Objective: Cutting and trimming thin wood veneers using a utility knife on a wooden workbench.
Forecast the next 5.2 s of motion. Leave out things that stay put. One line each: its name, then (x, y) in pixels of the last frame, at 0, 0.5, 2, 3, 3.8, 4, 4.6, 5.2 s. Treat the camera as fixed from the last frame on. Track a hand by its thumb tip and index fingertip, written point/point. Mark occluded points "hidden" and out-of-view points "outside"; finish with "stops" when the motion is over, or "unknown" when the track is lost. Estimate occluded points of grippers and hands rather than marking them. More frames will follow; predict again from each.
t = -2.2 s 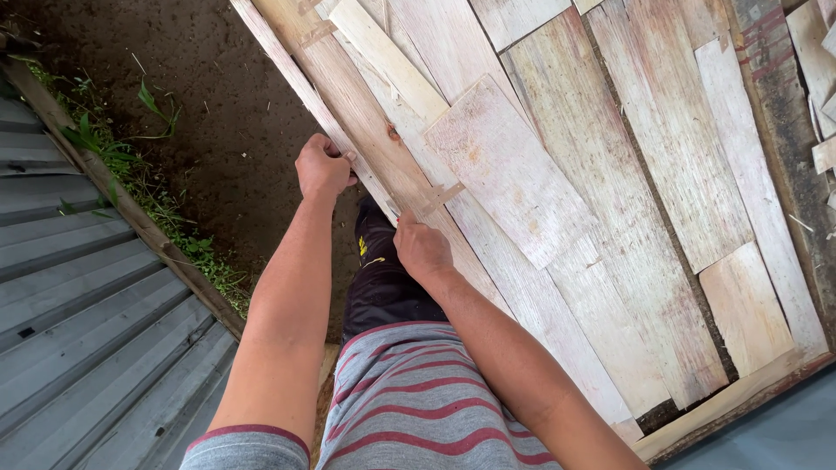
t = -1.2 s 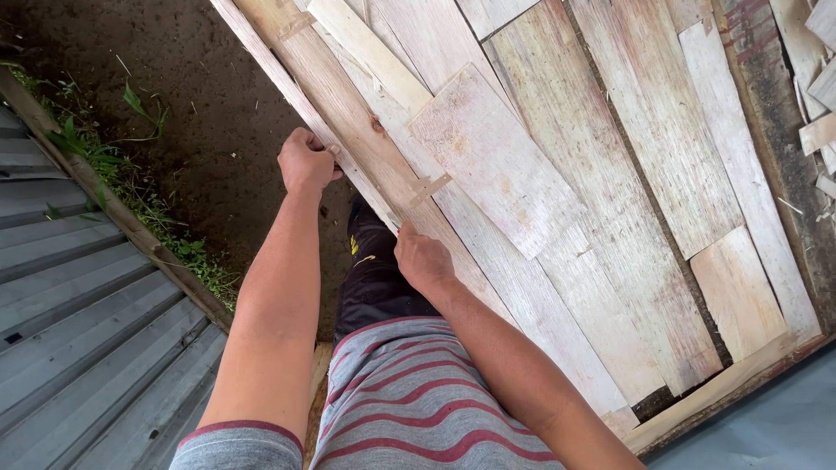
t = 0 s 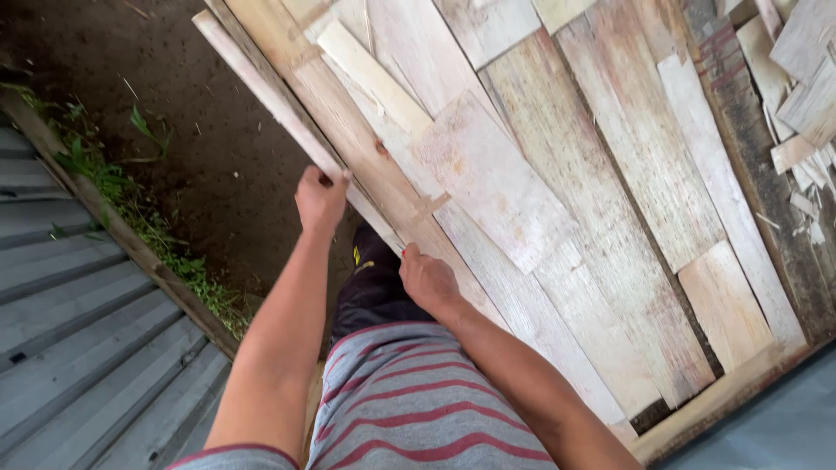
long thin pale veneer strip: (306, 138) (288, 99) (316, 141) (324, 148) (331, 155) stops
red utility knife: (405, 252) (384, 224) (390, 232) (400, 247) (412, 264) (416, 266) (420, 274) (423, 271)
right hand: (405, 263)/(413, 263) (384, 234)/(394, 236) (389, 242)/(399, 243) (400, 257)/(409, 257) (413, 274)/(423, 273) (418, 278)/(427, 275) (422, 285)/(431, 280) (424, 287)/(433, 282)

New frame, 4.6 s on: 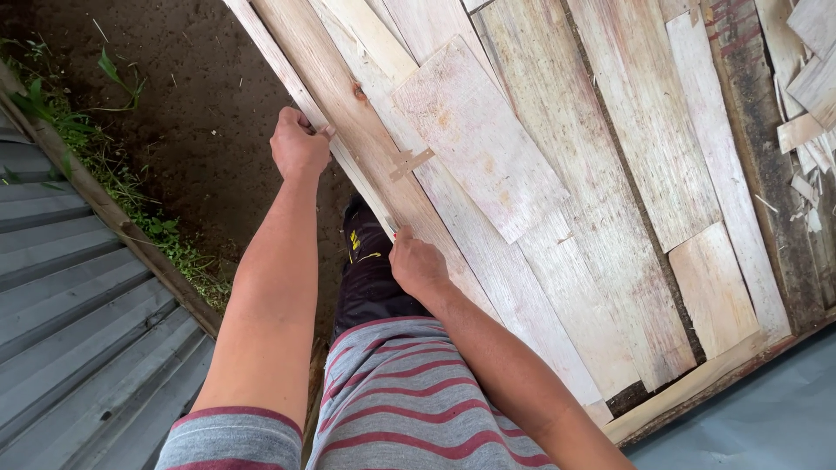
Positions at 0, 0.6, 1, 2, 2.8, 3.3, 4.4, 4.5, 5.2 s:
long thin pale veneer strip: (302, 98) (301, 99) (287, 77) (374, 64) (430, 90) (435, 96) (449, 100) stops
red utility knife: (395, 236) (398, 233) (401, 235) (504, 218) (518, 207) (529, 210) (498, 199) (502, 197) (503, 179)
left hand: (328, 132)/(309, 126) (326, 133)/(308, 128) (330, 133)/(309, 133) (471, 159)/(464, 157) (495, 148)/(487, 149) (494, 148)/(486, 150) (504, 152)/(503, 153) stops
right hand: (396, 248)/(406, 244) (398, 251)/(408, 246) (403, 246)/(410, 245) (490, 195)/(503, 183) (508, 191)/(520, 179) (513, 197)/(513, 183) (511, 181)/(511, 183) (515, 179)/(522, 176) (506, 170)/(503, 178)

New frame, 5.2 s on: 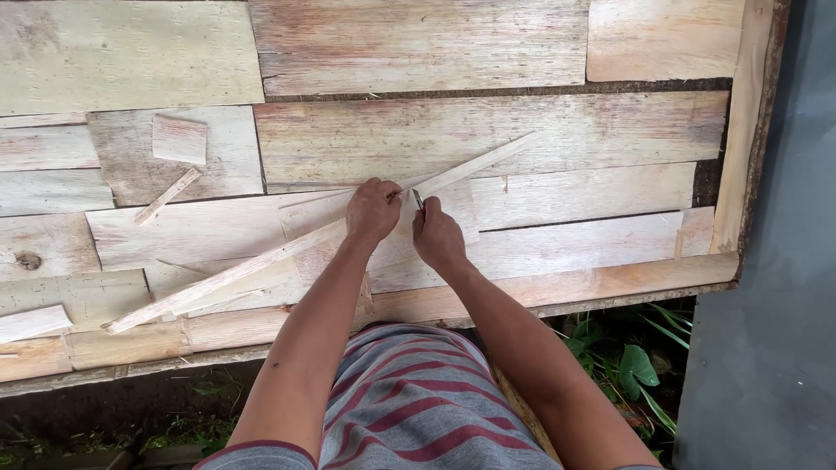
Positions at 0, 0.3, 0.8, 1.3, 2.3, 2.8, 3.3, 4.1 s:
red utility knife: (425, 218) (423, 215) (422, 211) (417, 206) (417, 201) (417, 201) (417, 203) (425, 214)

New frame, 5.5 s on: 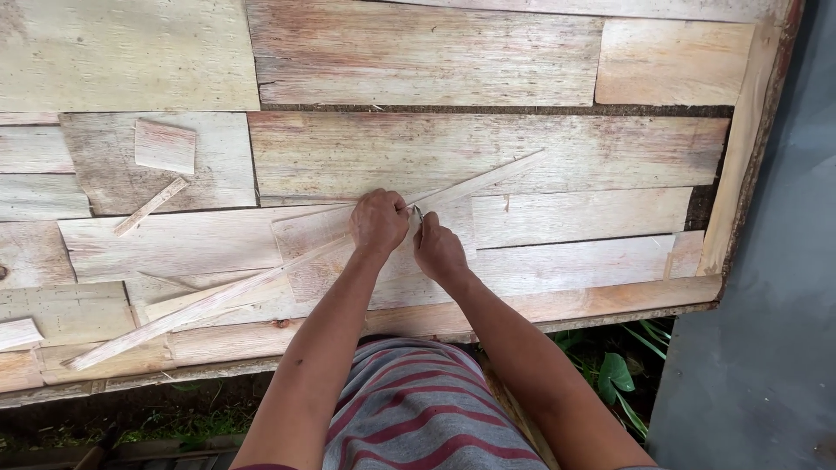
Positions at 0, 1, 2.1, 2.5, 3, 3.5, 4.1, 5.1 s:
long thin pale veneer strip: (324, 249) (320, 251) (319, 250) (318, 250) (324, 246) (318, 262) (303, 267) (245, 268)
red utility knife: (425, 228) (427, 236) (427, 234) (427, 238) (433, 222) (392, 240) hidden (245, 257)
left hand: (404, 212)/(402, 215) (402, 212)/(400, 214) (404, 213)/(401, 215) (407, 212)/(401, 214) (406, 214)/(405, 215) (215, 304)/(206, 307) (198, 319)/(202, 312) (222, 261)/(229, 265)
right hand: (422, 229)/(427, 234) (421, 226)/(425, 230) (419, 228)/(425, 229) (419, 232)/(426, 235) (418, 227)/(424, 203) (381, 253)/(373, 231) (283, 272)/(289, 266) (198, 277)/(205, 266)

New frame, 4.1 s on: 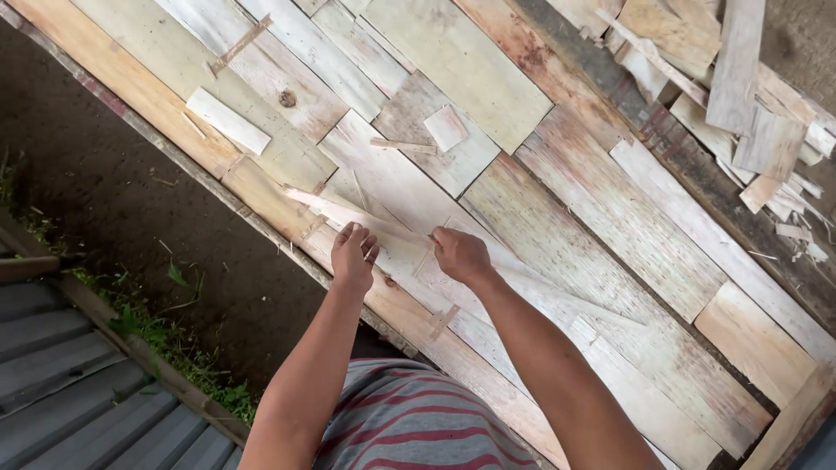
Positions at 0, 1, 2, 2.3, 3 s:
long thin pale veneer strip: (451, 255) (480, 217) (431, 224) (412, 234) (398, 234)
red utility knife: hidden (504, 209) (441, 205) (423, 220) (411, 229)
left hand: (359, 226)/(355, 225) (461, 203)/(460, 209) (400, 198)/(396, 199) (384, 209)/(376, 209) (358, 209)/(355, 196)
right hand: (438, 246)/(441, 247) (472, 197)/(473, 195) (414, 192)/(415, 183) (390, 211)/(391, 205) (397, 230)/(398, 222)

